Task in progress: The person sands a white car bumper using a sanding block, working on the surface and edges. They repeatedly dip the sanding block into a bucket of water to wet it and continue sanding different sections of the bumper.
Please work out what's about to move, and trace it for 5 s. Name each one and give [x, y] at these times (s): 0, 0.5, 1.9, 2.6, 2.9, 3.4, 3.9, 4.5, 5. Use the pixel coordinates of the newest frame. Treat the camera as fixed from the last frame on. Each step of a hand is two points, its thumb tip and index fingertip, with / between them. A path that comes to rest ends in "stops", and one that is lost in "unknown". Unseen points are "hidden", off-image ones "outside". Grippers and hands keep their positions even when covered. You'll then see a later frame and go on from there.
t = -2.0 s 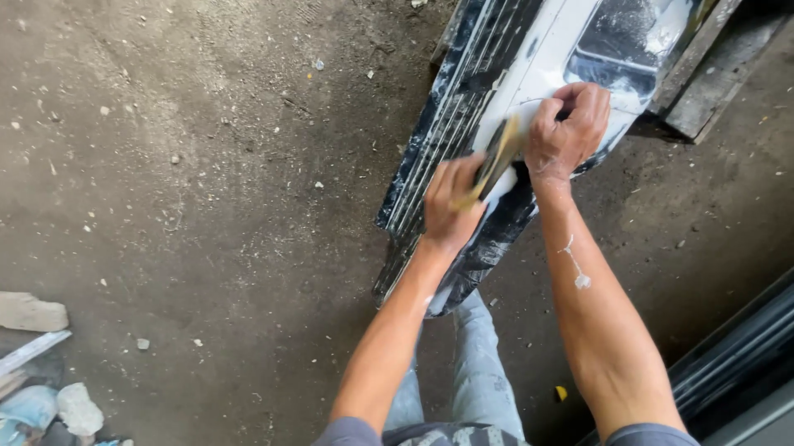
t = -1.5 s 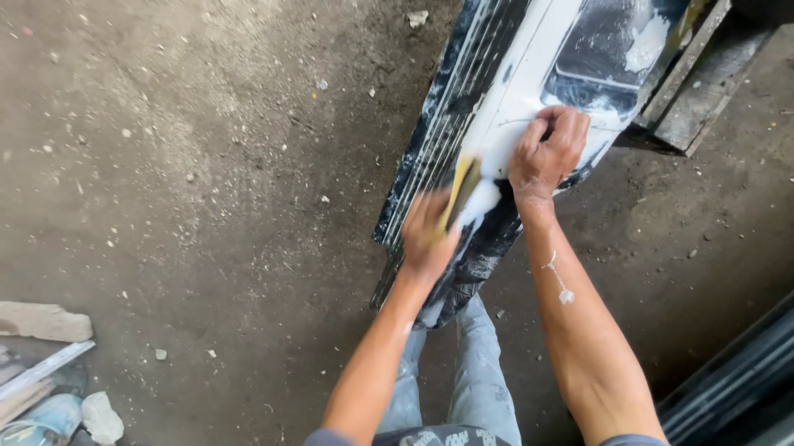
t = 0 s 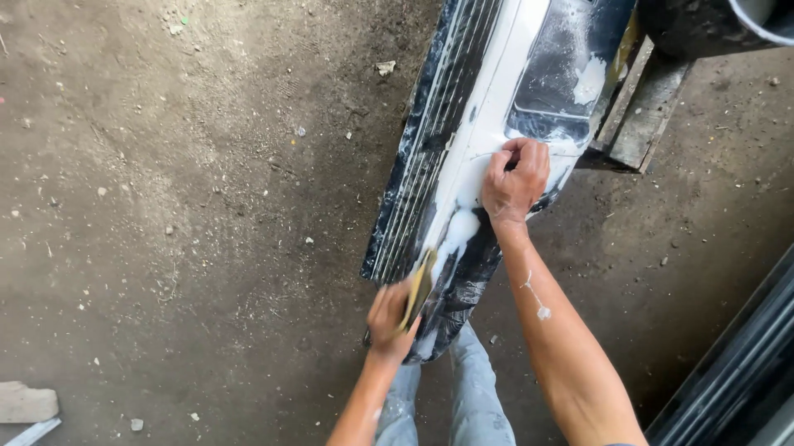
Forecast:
sanding block with yellow-backed sandpaper: [418, 290] [413, 296] [413, 265] [429, 232] [403, 289] [398, 306] [401, 301] [431, 240] [428, 239]
left hand: [418, 288]/[419, 271] [417, 289]/[417, 275] [426, 260]/[424, 256] [439, 233]/[438, 233] [420, 273]/[419, 270] [406, 296]/[406, 285] [410, 292]/[411, 281] [429, 239]/[427, 229] [429, 237]/[429, 234]

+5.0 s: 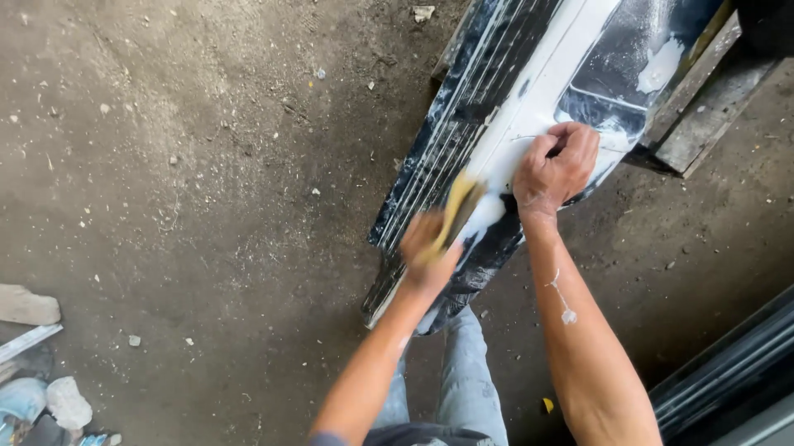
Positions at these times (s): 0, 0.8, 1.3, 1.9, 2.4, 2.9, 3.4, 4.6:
sanding block with yellow-backed sandpaper: [455, 216] [467, 186] [472, 144] [498, 134] [499, 148] [480, 195] [457, 217] [551, 103]
left hand: [456, 213]/[457, 211] [484, 179]/[482, 183] [495, 155]/[486, 149] [500, 152]/[492, 160] [493, 166]/[492, 168] [490, 185]/[484, 182] [473, 205]/[470, 204] [518, 138]/[521, 120]

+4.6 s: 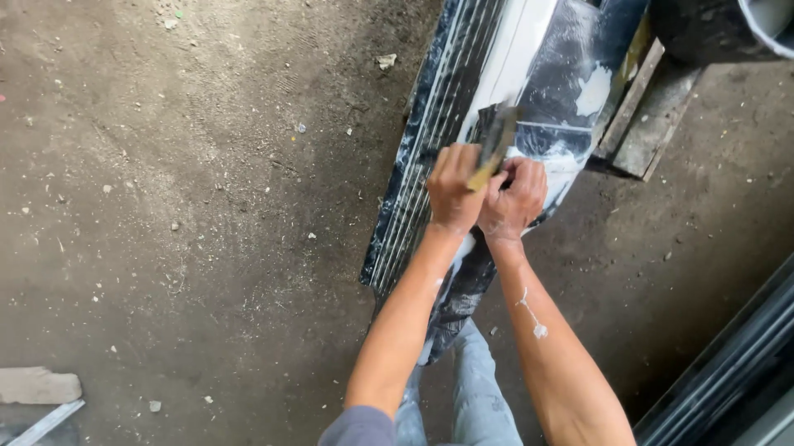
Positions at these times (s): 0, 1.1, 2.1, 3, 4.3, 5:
sanding block with yellow-backed sandpaper: [493, 146] [451, 223] [447, 256] [416, 330] [438, 291] [385, 377]
left hand: [471, 178]/[469, 164] [444, 228]/[441, 219] [458, 244]/[446, 238] [410, 347]/[403, 313] [430, 334]/[415, 301] [389, 367]/[382, 360]

